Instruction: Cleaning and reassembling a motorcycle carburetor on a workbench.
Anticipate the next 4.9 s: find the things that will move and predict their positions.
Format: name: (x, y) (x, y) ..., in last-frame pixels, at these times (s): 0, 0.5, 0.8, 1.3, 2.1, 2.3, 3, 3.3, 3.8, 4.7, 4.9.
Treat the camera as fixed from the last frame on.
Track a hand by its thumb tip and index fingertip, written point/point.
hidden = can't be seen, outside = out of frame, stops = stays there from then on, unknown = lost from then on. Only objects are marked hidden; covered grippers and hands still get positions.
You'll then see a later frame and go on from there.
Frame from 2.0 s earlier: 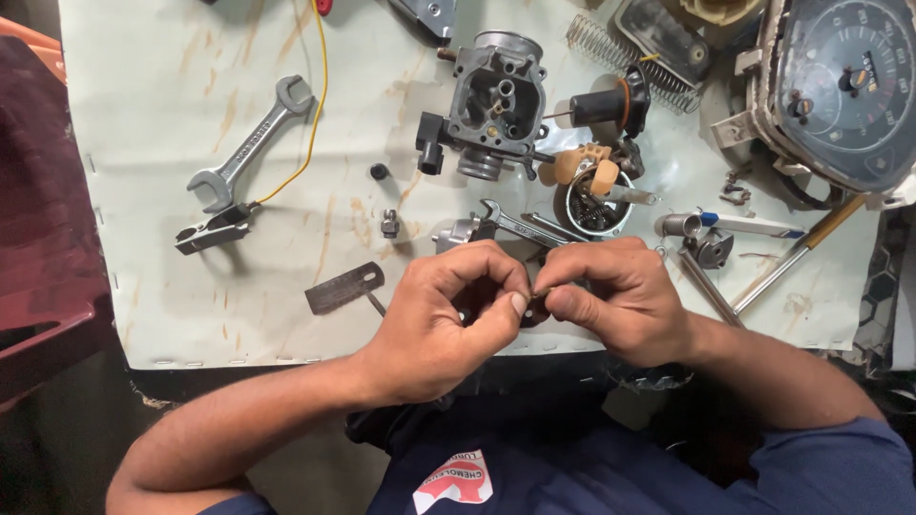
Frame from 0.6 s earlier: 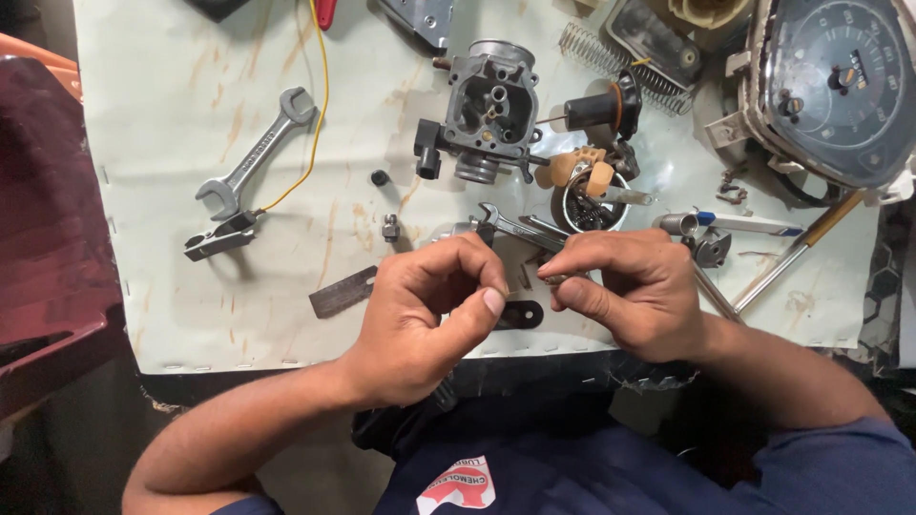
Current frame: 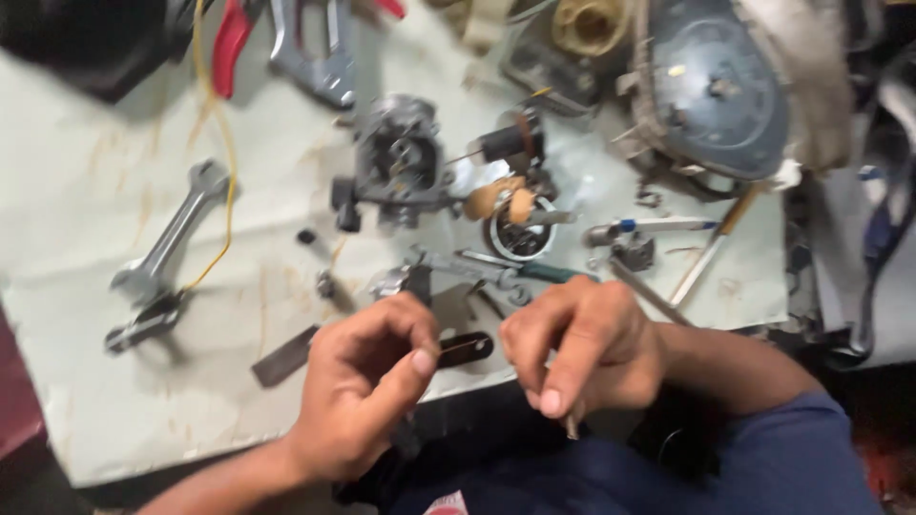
small brass carburetor jet: (571, 425) (502, 348) (476, 318) (454, 316) (464, 323) (453, 317) (468, 328) (470, 340) (475, 349) stops
thin cleaning wire strand: (457, 348) hidden hidden hidden hidden hidden hidden (546, 382) (540, 385) stops
left hand: (433, 364)/(434, 366) (445, 365)/(445, 354) (449, 364)/(449, 352) (443, 338)/(448, 333) (456, 343)/(458, 338) (455, 342)/(450, 325) (450, 343)/(449, 321) (456, 353)/(447, 341) (457, 363)/(457, 355) unknown
right hand: (572, 428)/(554, 418) (529, 349)/(511, 339) (497, 326)/(483, 318) (504, 327)/(480, 311) (481, 338)/(481, 327) (491, 330)/(493, 318) (504, 326)/(516, 319) (514, 338)/(529, 335) (507, 356)/(523, 347) stops

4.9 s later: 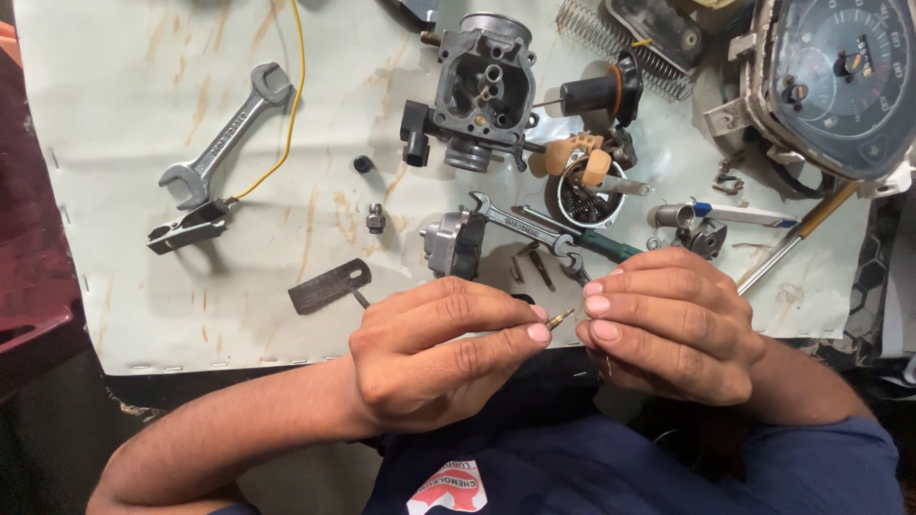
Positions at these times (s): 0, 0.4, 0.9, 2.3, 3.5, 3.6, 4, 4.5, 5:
small brass carburetor jet: (557, 319) (557, 319) (558, 318) (560, 325) (552, 310) (551, 309) (548, 305) (546, 297) (551, 295)
thin cleaning wire strand: (608, 366) (603, 361) (596, 354) hidden (558, 280) (560, 279) (582, 275) (601, 284) hidden
left hand: (533, 333)/(539, 328) (531, 334)/(537, 329) (530, 330)/(539, 328) (532, 335)/(543, 330) (518, 314)/(529, 304) unknown
right hand: (573, 332)/(596, 324) (568, 328)/(590, 319) (568, 317)/(584, 310) (569, 334)/(591, 295) (557, 269)/(571, 256) (558, 266)/(573, 255) (569, 255)/(589, 240) (587, 266)/(618, 250) (600, 273)/(605, 267)

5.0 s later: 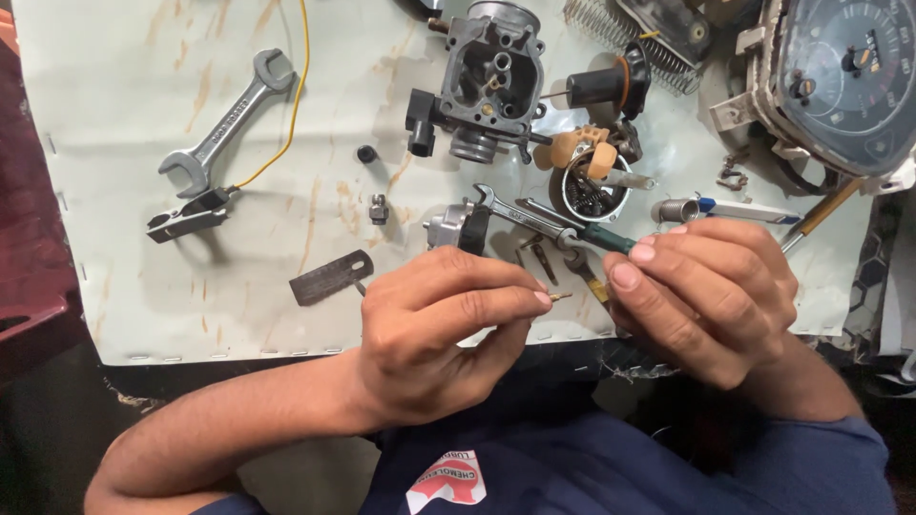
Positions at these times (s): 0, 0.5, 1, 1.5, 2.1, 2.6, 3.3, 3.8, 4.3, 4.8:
right hand: (605, 274)/(611, 268) (593, 272)/(599, 272) (593, 272)/(601, 271) (591, 278)/(599, 270) (591, 280)/(600, 272) (592, 280)/(600, 273) (594, 285)/(602, 272) (592, 277)/(601, 271) (589, 274)/(597, 274) (574, 247)/(588, 245)

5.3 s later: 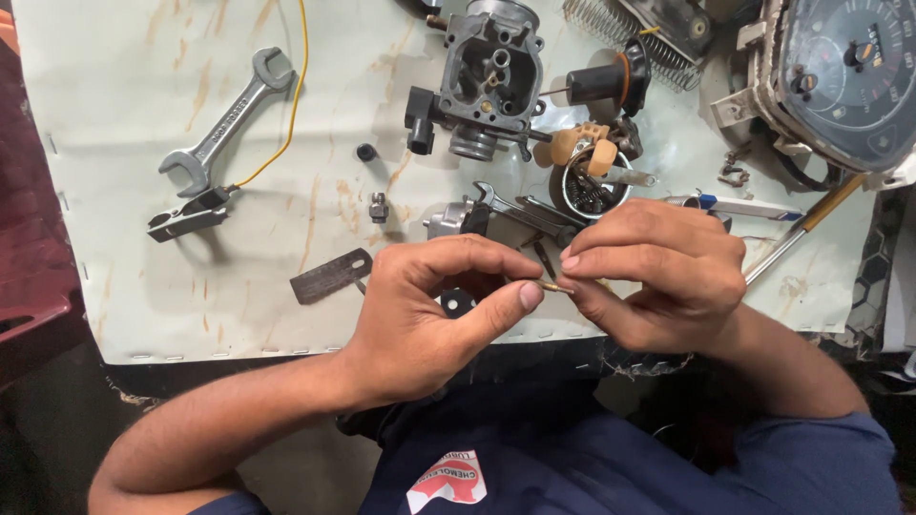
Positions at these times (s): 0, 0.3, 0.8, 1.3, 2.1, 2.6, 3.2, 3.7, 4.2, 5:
left hand: (531, 295)/(533, 276) (530, 293)/(532, 276) (530, 297)/(533, 280) (532, 301)/(534, 282) (533, 302)/(537, 290) (533, 306)/(539, 296) (536, 309)/(537, 293) (540, 314)/(542, 298) (534, 307)/(541, 291) (528, 298)/(534, 292)
right hand: (561, 272)/(575, 257) (568, 286)/(586, 271) (569, 301)/(596, 284) (567, 276)/(596, 271) (566, 299)/(589, 291) (568, 317)/(590, 333) (568, 313)/(589, 324) (572, 327)/(590, 322) (641, 290)/(629, 240) (587, 281)/(587, 273)

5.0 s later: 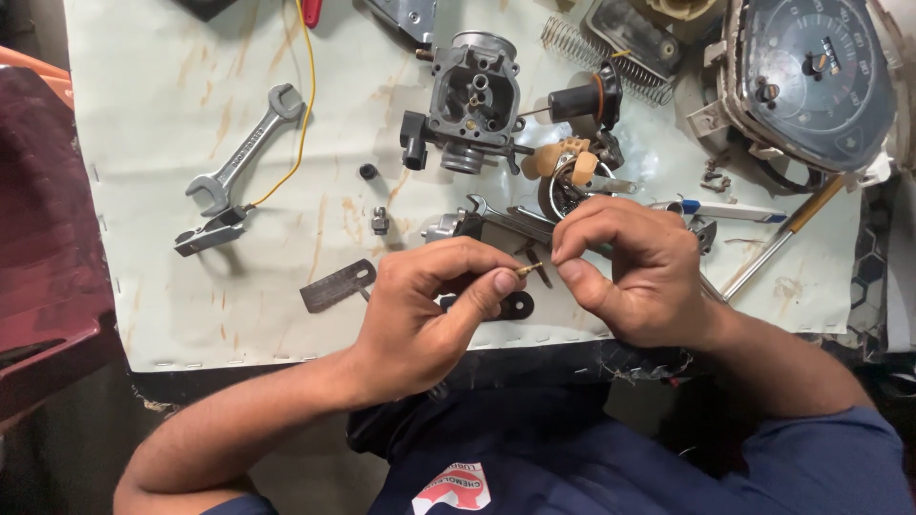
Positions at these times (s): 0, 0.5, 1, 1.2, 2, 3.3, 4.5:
small brass carburetor jet: (527, 269) (520, 258) (533, 263) (530, 264) (533, 272) hidden (517, 235)
left hand: (510, 279)/(517, 275) (505, 275)/(510, 266) (518, 287)/(515, 271) (523, 291)/(520, 274) (523, 289)/(517, 268) (491, 381)/(491, 380) (504, 246)/(500, 220)
right hand: (564, 265)/(564, 257) (574, 235)/(576, 229) (588, 246)/(598, 234) (604, 266)/(621, 266) (633, 294)/(641, 288) (523, 234)/(526, 186) (542, 242)/(539, 228)

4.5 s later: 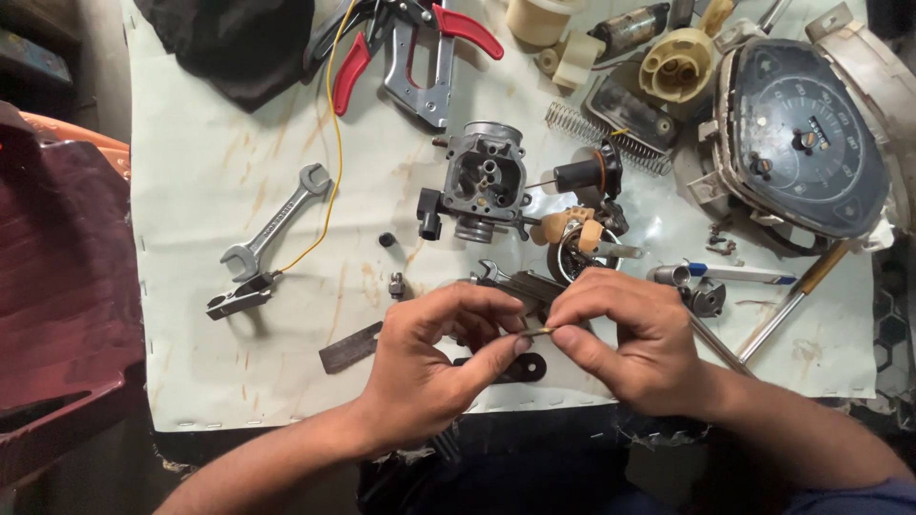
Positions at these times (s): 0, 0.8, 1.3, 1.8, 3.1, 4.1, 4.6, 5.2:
small brass carburetor jet: (534, 332) (519, 342) (532, 348) (540, 346) (545, 347) (537, 361) (538, 362) (527, 359)
left hand: (521, 342)/(517, 319) (531, 356)/(526, 334) (539, 362)/(529, 344) (535, 363)/(525, 346) (516, 358)/(514, 311) (521, 369)/(522, 341) (519, 368)/(517, 351) (510, 368)/(502, 355)
right hand: (558, 337)/(554, 324) (570, 320)/(553, 336) (559, 328)/(558, 305) (556, 362)/(547, 334) (566, 357)/(566, 337) (553, 365)/(558, 346) (551, 372)/(557, 353) (543, 367)/(544, 352)

